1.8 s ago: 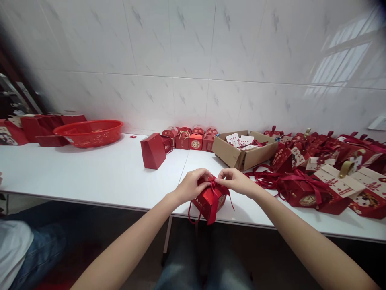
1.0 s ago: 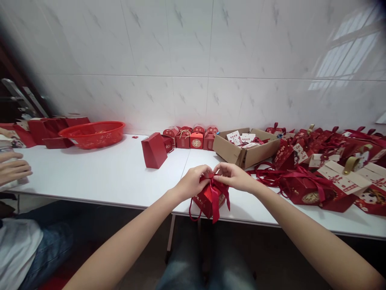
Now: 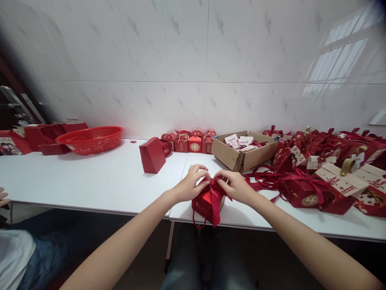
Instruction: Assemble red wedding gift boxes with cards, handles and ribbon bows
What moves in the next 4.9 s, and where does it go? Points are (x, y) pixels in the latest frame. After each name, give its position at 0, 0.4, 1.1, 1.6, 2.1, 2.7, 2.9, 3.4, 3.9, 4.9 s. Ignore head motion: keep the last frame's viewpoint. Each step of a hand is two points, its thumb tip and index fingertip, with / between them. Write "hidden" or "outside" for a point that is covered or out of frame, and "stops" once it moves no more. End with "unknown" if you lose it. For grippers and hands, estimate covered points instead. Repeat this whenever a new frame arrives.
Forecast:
left hand: (209, 182)/(209, 184) (207, 187)/(210, 188) (207, 183)/(211, 186) (204, 187)/(209, 188) (211, 180)/(212, 187) (213, 183)/(209, 191) (214, 184)/(207, 192) (214, 183)/(208, 194) (213, 182)/(209, 189) (217, 190)/(210, 192)
right hand: (220, 180)/(215, 183) (220, 182)/(219, 186) (216, 188)/(214, 191) (216, 190)/(210, 192) (216, 189)/(207, 192) (219, 191)/(206, 195) (218, 191)/(207, 195) (218, 191)/(207, 197) (215, 192)/(208, 195) (216, 185)/(216, 185)

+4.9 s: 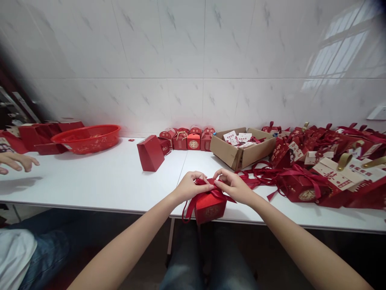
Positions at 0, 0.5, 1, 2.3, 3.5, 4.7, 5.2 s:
left hand: (215, 186)/(208, 189) (214, 191)/(200, 191) (213, 189)/(208, 189) (212, 190)/(205, 190) (204, 178)/(202, 182) (198, 191)/(193, 183) (197, 193)/(195, 185)
right hand: (214, 181)/(215, 182) (218, 181)/(219, 181) (220, 186)/(221, 188) (212, 175)/(222, 180) (233, 177)/(219, 171) unknown

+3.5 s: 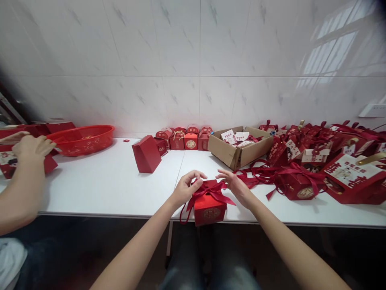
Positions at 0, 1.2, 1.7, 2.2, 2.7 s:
hexagonal red gift box with ribbon bow: (209, 204) hidden hidden hidden (307, 160)
left hand: (203, 180)/(202, 184) (197, 193)/(192, 184) (196, 195)/(193, 186) (190, 196)/(189, 185) (154, 158)/(134, 154)

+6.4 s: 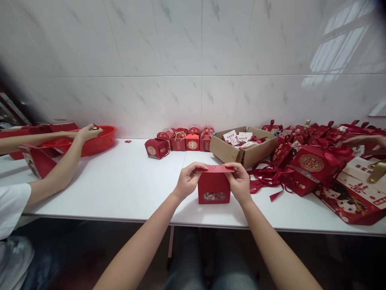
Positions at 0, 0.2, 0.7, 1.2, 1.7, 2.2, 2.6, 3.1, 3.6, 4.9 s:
red gift box with window: (214, 184) (213, 182) (210, 174) stops
white illustrated wedding card: (231, 138) (231, 138) (231, 138) (230, 137) (234, 122) (231, 145) (215, 168) stops
left hand: (202, 170)/(206, 170) (202, 173)/(206, 172) (205, 158)/(202, 158) (205, 160)/(203, 163) (205, 162)/(203, 163) (203, 162)/(203, 160) (201, 162)/(202, 151) (207, 162)/(205, 158) stops
right hand: (226, 168)/(227, 165) (223, 172)/(225, 168) (219, 157)/(222, 150) (231, 128)/(233, 128) (237, 116)/(239, 114) (237, 144)/(238, 138) (221, 162)/(221, 159) (219, 160)/(218, 157) (216, 160)/(214, 158) (220, 160)/(218, 159)

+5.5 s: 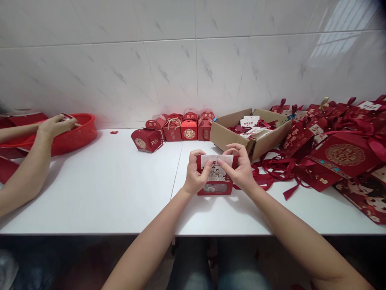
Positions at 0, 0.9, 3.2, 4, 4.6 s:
red gift box with window: (216, 176) (215, 175) (209, 172) (209, 173) (215, 170)
white illustrated wedding card: (217, 169) (215, 168) (211, 164) (210, 165) (216, 162)
open cardboard box of cards: (250, 135) (249, 133) (242, 136) stops
left hand: (211, 162)/(205, 156) (213, 161)/(208, 163) (211, 155)/(215, 153) (211, 156)/(214, 153) (217, 153)/(219, 146)
right hand: (220, 161)/(226, 150) (242, 138)/(247, 141) unknown

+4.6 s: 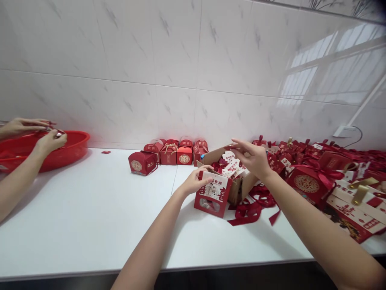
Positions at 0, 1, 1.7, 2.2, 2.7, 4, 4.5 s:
red gift box with window: (212, 194) (210, 191) (210, 201) (214, 206) stops
white illustrated wedding card: (213, 187) (209, 184) (210, 195) (214, 201) stops
small dark red handle: (235, 147) (240, 184) (214, 177) (217, 184) stops
left hand: (214, 179)/(216, 172) (209, 176)/(207, 176) (209, 187)/(206, 187) (212, 192)/(216, 183) (213, 191)/(215, 189) (213, 190)/(211, 195) (214, 190)/(213, 192)
right hand: (235, 151)/(231, 143) (241, 185)/(236, 182) (215, 179)/(214, 182) (220, 184)/(216, 185) (216, 186)/(212, 187) (214, 185)/(212, 191) (216, 183)/(215, 190)

